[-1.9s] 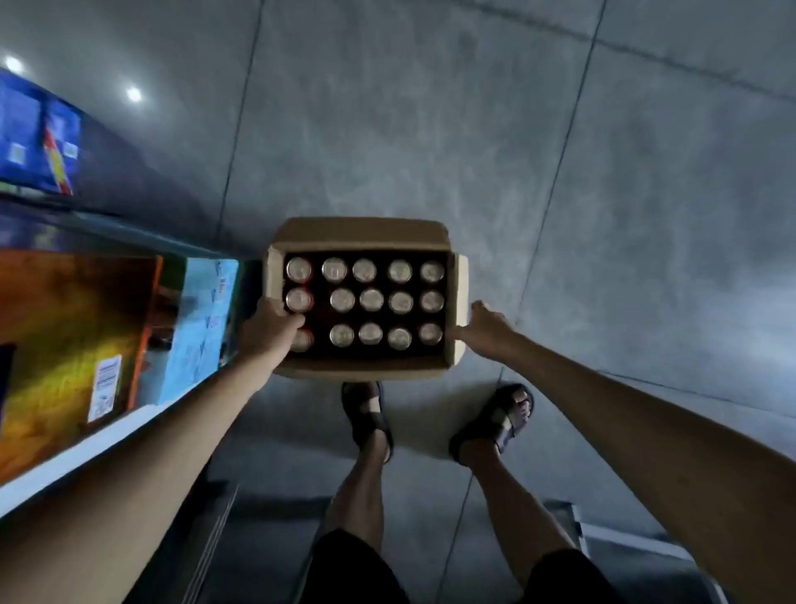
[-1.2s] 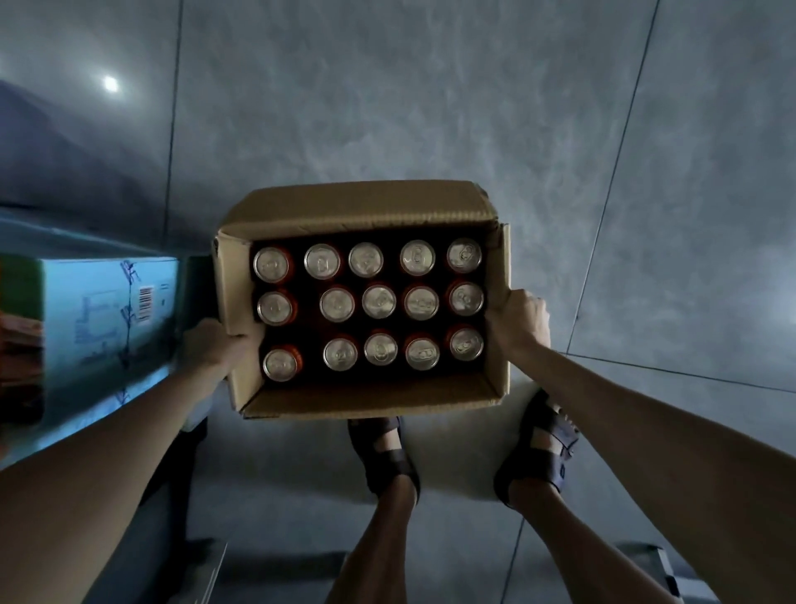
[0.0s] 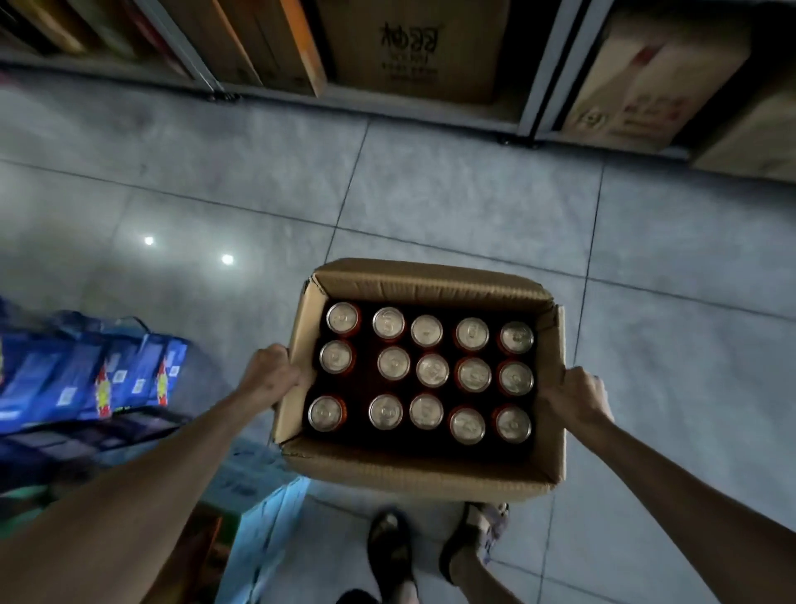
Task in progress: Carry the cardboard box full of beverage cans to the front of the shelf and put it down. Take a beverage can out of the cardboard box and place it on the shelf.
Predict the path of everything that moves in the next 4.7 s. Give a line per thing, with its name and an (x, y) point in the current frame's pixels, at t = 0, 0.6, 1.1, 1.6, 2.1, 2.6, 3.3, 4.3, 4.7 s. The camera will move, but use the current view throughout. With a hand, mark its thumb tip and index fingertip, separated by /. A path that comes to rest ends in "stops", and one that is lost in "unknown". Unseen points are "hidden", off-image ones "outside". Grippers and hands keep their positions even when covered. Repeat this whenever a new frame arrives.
open cardboard box: (422, 377) (391, 187) (382, 149) (399, 166) (403, 165) (392, 165) stops
red beverage can: (386, 412) (386, 412) (386, 412) (386, 412) (386, 412) (386, 412) (382, 215) outside hidden
left hand: (302, 375)/(289, 368) (277, 161)/(268, 158) (300, 131)/(294, 129) (330, 150)/(328, 150) (337, 151)/(333, 151) (335, 125)/(326, 123) (337, 142)/(337, 141) outside unknown
right hand: (548, 382)/(554, 385) (494, 177)/(503, 183) (455, 146)/(465, 152) (457, 166)/(460, 168) (462, 159)/(467, 165) (391, 160)/(394, 157) (369, 182)/(376, 173) outside unknown

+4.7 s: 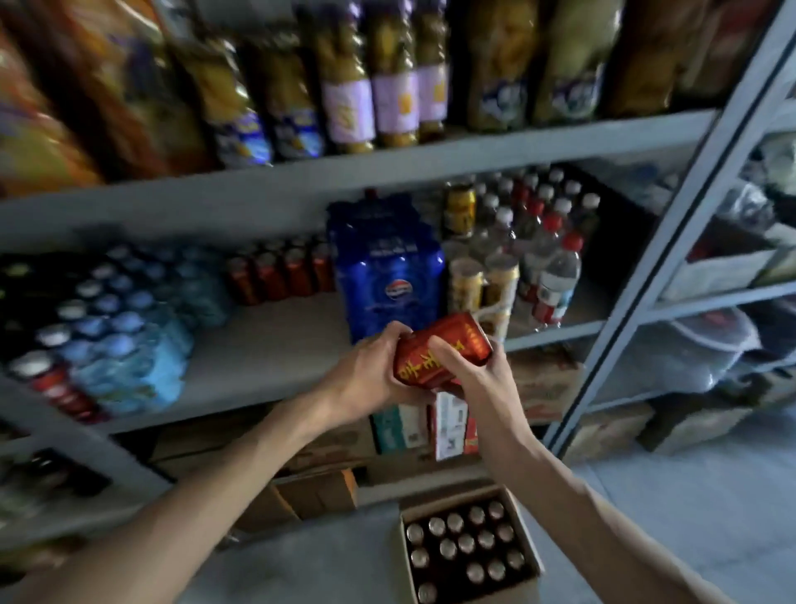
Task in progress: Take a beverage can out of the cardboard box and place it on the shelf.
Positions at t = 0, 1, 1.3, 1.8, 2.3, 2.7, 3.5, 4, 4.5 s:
red beverage can: (442, 350) (261, 316) (248, 300) (233, 294) (232, 293) (229, 295) (235, 298) stops
left hand: (437, 400)/(419, 342) (238, 379)/(229, 345) (241, 398)/(234, 359) (237, 398)/(235, 360) (237, 399)/(235, 359) (237, 399)/(235, 358) (316, 436)/(326, 418) (408, 557)/(406, 547) (408, 555)/(400, 546)
right hand: (431, 350)/(455, 334) (242, 323)/(275, 307) (233, 316)/(258, 284) (223, 311)/(244, 280) (238, 284)/(240, 285) (238, 283)/(232, 289) (364, 451)/(360, 440) (448, 595)/(447, 590) (423, 594)/(423, 578)

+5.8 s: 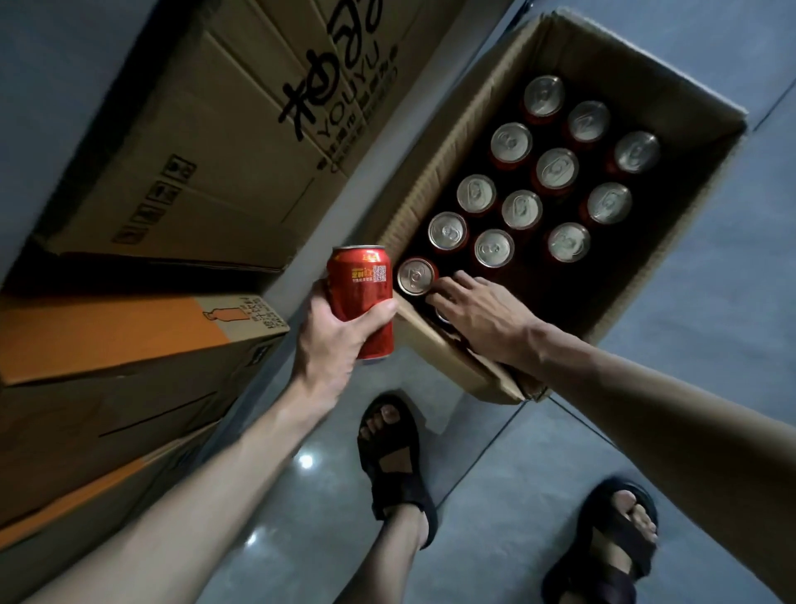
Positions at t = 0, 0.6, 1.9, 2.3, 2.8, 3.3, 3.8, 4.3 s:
red beverage can: (362, 301) (396, 311) hidden hidden hidden hidden hidden hidden
red beverage can: (446, 313) (476, 304) hidden hidden hidden hidden hidden hidden
left hand: (400, 304)/(365, 286) (429, 319)/(409, 310) unknown
right hand: (443, 321)/(429, 297) (472, 332)/(465, 277) unknown

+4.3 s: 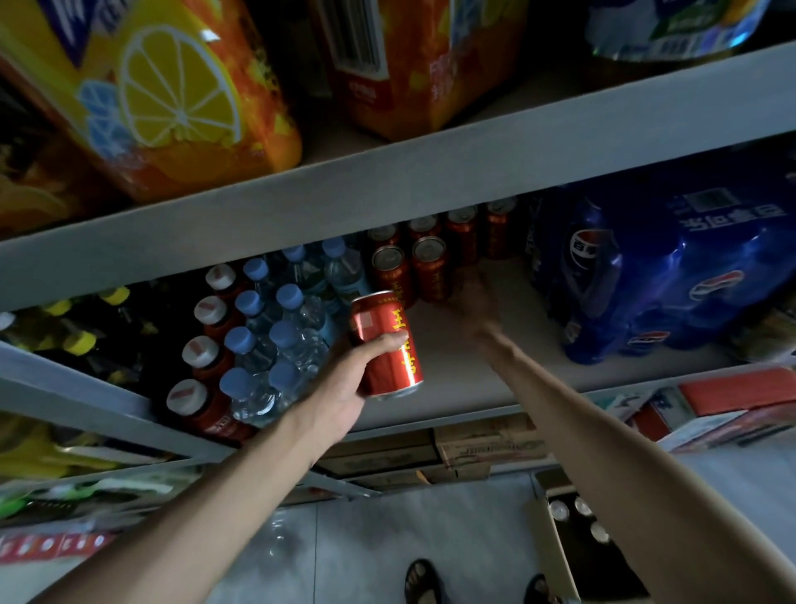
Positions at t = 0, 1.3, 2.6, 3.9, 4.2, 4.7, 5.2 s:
red beverage can: (386, 345) (498, 285) (471, 256) hidden hidden hidden hidden
red beverage can: (558, 511) (558, 511) (558, 511) (558, 511) (558, 511) (559, 514) (579, 524)
left hand: (411, 344)/(394, 322) (442, 415)/(419, 351) (448, 420)/(419, 347) outside/(669, 588) (607, 548)/(599, 542) (571, 537)/(576, 519) (603, 540)/(592, 512)
right hand: (433, 301)/(446, 283) (476, 314)/(502, 278) (457, 284)/(483, 248) outside (648, 596)/(651, 576) (601, 531)/(602, 521) (606, 520)/(599, 520)

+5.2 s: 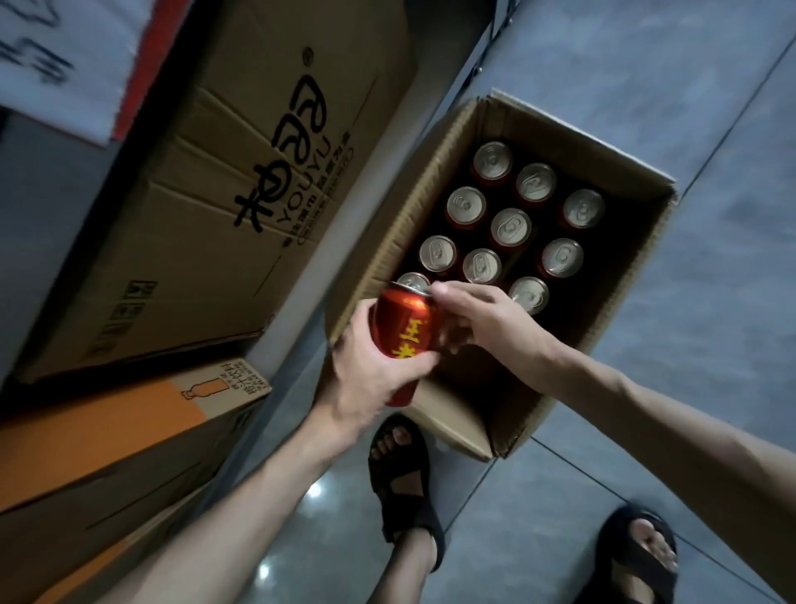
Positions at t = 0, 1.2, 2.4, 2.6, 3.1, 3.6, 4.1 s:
red beverage can: (403, 341) (427, 353) hidden hidden hidden hidden hidden
red beverage can: (455, 324) (689, 298) hidden hidden hidden hidden hidden
left hand: (433, 357)/(391, 311) (547, 406)/(493, 313) unknown
right hand: (418, 306)/(414, 311) (744, 325)/(716, 191) unknown

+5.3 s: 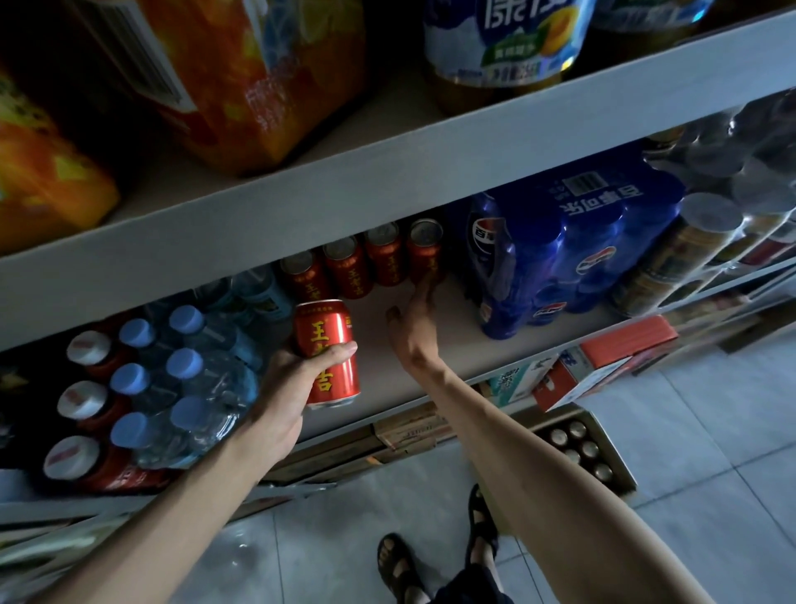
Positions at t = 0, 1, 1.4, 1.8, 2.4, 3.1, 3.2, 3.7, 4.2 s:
red beverage can: (327, 352) (326, 352) (335, 352) (338, 348) (320, 312) (317, 306) (318, 306) (313, 313) (313, 313)
left hand: (357, 352)/(332, 333) (351, 349)/(329, 333) (361, 359)/(341, 345) (340, 346)/(336, 327) (346, 413)/(315, 385) (352, 419)/(324, 386) (353, 418)/(326, 388) (417, 417)/(414, 390) (611, 563)/(604, 554)
right hand: (394, 313)/(429, 266) (389, 279)/(426, 247) (387, 313)/(379, 303) (325, 402)/(346, 334) (307, 341)/(320, 290) (300, 334)/(323, 291) (302, 336)/(323, 292) (488, 449)/(479, 435) (679, 595)/(654, 578)

